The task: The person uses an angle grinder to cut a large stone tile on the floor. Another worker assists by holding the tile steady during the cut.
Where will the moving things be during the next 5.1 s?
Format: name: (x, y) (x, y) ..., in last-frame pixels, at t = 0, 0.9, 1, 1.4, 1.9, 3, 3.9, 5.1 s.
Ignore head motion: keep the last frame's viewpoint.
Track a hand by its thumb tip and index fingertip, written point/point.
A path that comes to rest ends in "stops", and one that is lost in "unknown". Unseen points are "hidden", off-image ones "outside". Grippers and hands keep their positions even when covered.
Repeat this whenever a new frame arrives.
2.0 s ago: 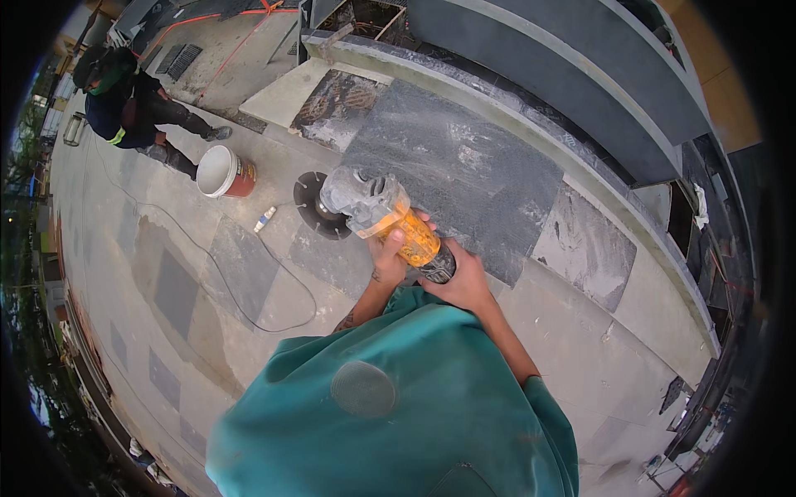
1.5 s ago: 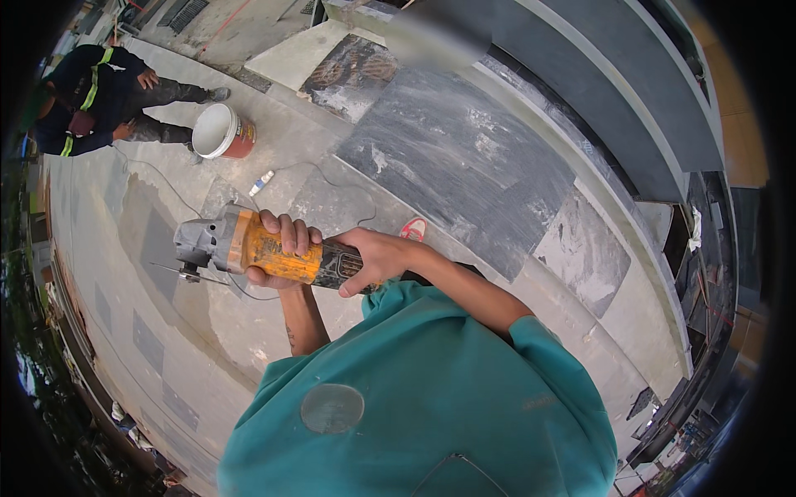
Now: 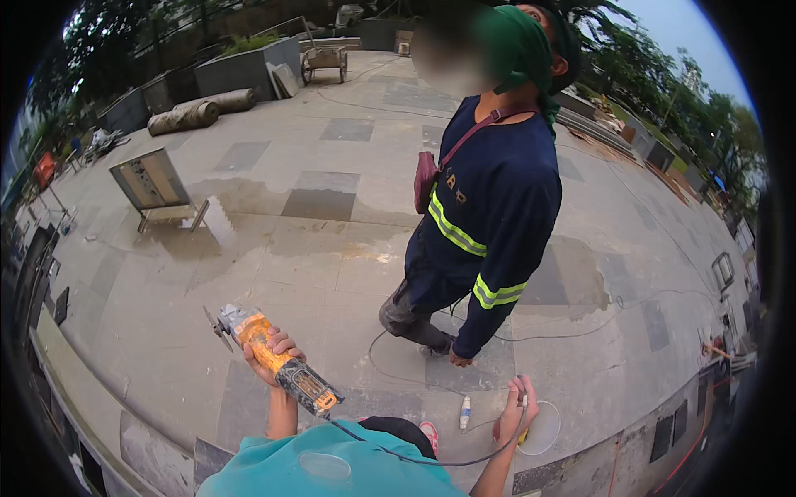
yellow corded angle grinder: (271, 355) outside outside outside outside hidden (167, 496) (171, 427)
left hand: (245, 347)/(268, 333) outside outside outside outside outside (153, 487)/(159, 487) (159, 418)/(167, 418)
right hand: (517, 388)/(525, 379) (363, 297)/(362, 295) (395, 313)/(392, 311) (343, 396)/(324, 386) outside unknown

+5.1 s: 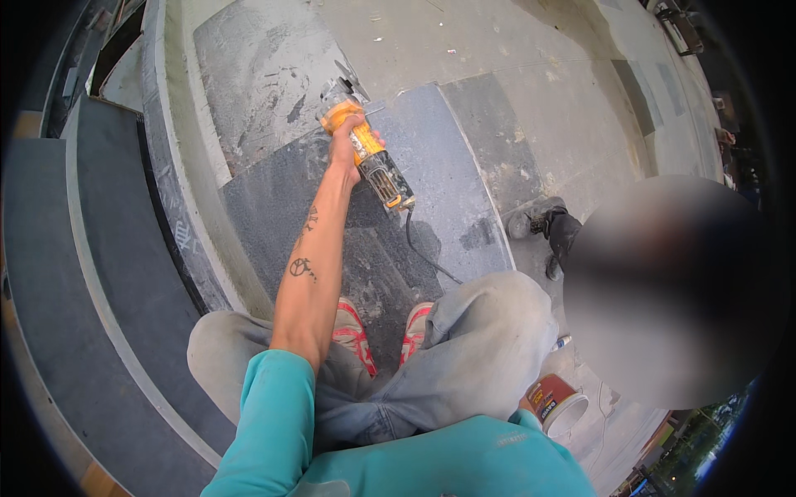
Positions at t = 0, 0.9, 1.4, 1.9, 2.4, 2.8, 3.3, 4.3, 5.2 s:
yellow corded angle grinder: (363, 144) (359, 163) (357, 161) (358, 155) (358, 154) stops
left hand: (361, 115)/(367, 121) (362, 140)/(370, 145) (358, 140)/(366, 145) (359, 135)/(364, 136) (359, 132)/(363, 136) (359, 128)/(364, 131) stops
right hand: (487, 328)/(493, 311) (359, 212)/(376, 189) (358, 209)/(376, 187) (358, 205)/(368, 187) (356, 200)/(368, 186) (356, 194)/(367, 183) (358, 192)/(368, 181) stops

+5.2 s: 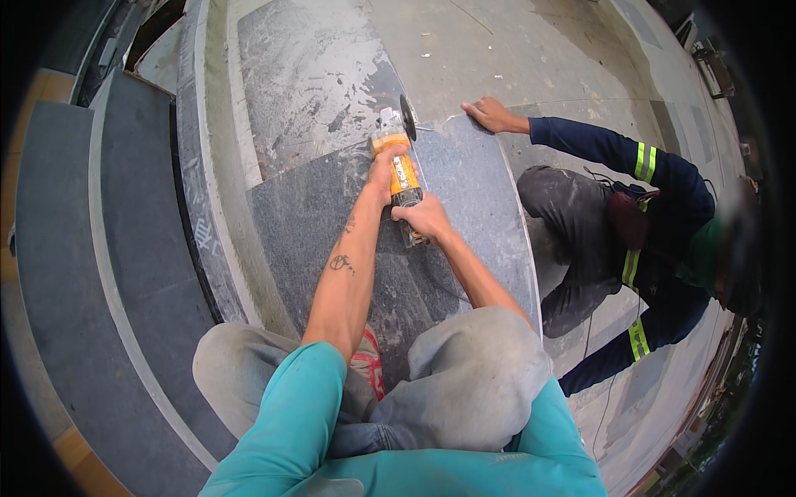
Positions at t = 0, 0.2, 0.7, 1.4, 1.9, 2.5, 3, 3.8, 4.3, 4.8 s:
yellow corded angle grinder: (399, 170) (397, 162) (403, 176) (404, 178) (403, 176) (397, 169) (404, 182) (407, 187) (405, 182) (403, 180)
left hand: (403, 146)/(408, 150) (400, 139)/(404, 143) (408, 151)/(411, 154) (407, 154)/(411, 158) (406, 151)/(410, 155) (400, 145)/(405, 150) (407, 159)/(411, 160) (410, 162)/(415, 165) (409, 157)/(413, 161) (405, 155)/(410, 159)
right hand: (397, 215)/(405, 206) (395, 205)/(402, 200) (400, 220)/(409, 213) (401, 223)/(408, 215) (400, 220)/(407, 213) (395, 212)/(404, 208) (401, 228)/(409, 220) (405, 231)/(413, 225) (402, 226)/(410, 220) (399, 224)/(407, 217)

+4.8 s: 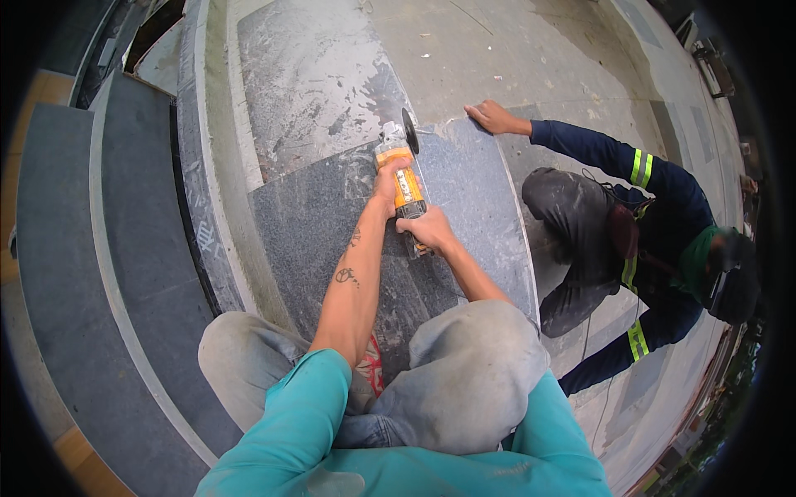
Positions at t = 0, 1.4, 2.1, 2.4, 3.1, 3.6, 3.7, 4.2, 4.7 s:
yellow corded angle grinder: (404, 184) (408, 195) (404, 191) (408, 200) (409, 201) (408, 197) (410, 191) (413, 204) (408, 193)
left hand: (406, 159)/(411, 163) (411, 171)/(416, 173) (409, 166)/(414, 170) (411, 177)/(416, 178) (413, 176)/(418, 177) (411, 173)/(417, 174) (414, 167)/(420, 169) (417, 181)/(422, 181) (412, 170)/(416, 173)
right hand: (400, 227)/(408, 221) (407, 239)/(413, 233) (402, 233)/(410, 227) (405, 245)/(414, 238) (407, 242)/(413, 237) (405, 240)/(412, 236) (408, 234)/(414, 230) (412, 249)/(418, 243) (405, 237)/(412, 233)

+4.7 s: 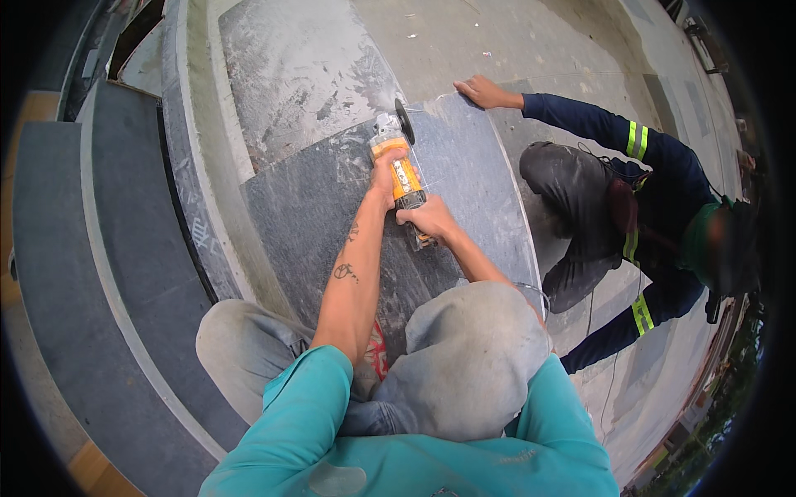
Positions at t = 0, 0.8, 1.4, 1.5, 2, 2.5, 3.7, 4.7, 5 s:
yellow corded angle grinder: (400, 174) (404, 186) (406, 191) (407, 195) (404, 187) (409, 199) (407, 194) (414, 206) (408, 195)
left hand: (403, 150)/(407, 153) (406, 163)/(413, 163) (408, 167)/(413, 169) (410, 172)/(414, 172) (406, 162)/(412, 163) (412, 176)/(416, 177) (408, 169)/(415, 170) (416, 184)/(421, 185) (410, 170)/(416, 172)
right hand: (400, 219)/(407, 214) (406, 232)/(412, 225) (407, 237)/(414, 229) (408, 240)/(415, 231) (407, 233)/(413, 225) (410, 245)/(417, 235) (408, 239)/(416, 231) (414, 254)/(422, 244) (409, 240)/(417, 232)

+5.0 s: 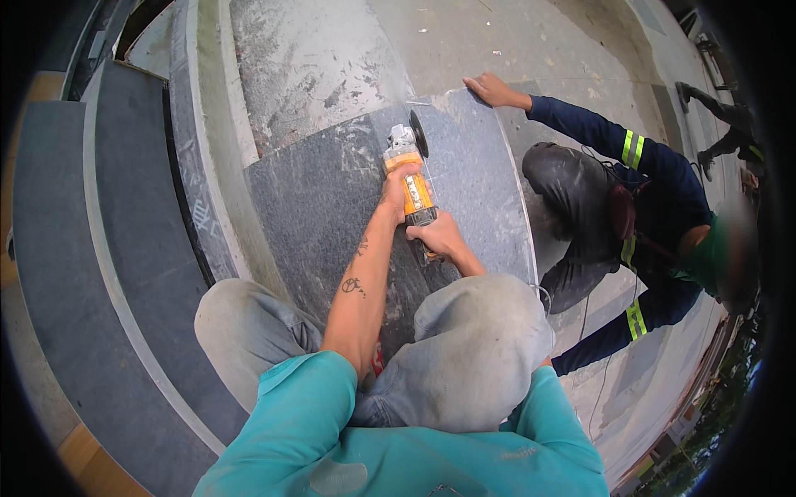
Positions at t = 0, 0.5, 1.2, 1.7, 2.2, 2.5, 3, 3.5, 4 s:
yellow corded angle grinder: (412, 189) (413, 197) (414, 199) (414, 200) (417, 209) (414, 200) (414, 207) (416, 209) (413, 200)
left hand: (415, 164)/(421, 166) (417, 175)/(421, 175) (416, 178)/(421, 178) (417, 177)/(422, 178) (420, 188)/(425, 190) (417, 177)/(422, 179) (417, 183)/(422, 185) (419, 186)/(423, 188) (415, 176)/(421, 178)
right hand: (411, 234)/(419, 226) (412, 243)/(419, 234) (412, 244)/(420, 237) (413, 246)/(421, 237) (415, 256)/(424, 247) (412, 246)/(421, 237) (414, 252)/(421, 243) (414, 255)/(422, 247) (411, 243)/(419, 236)

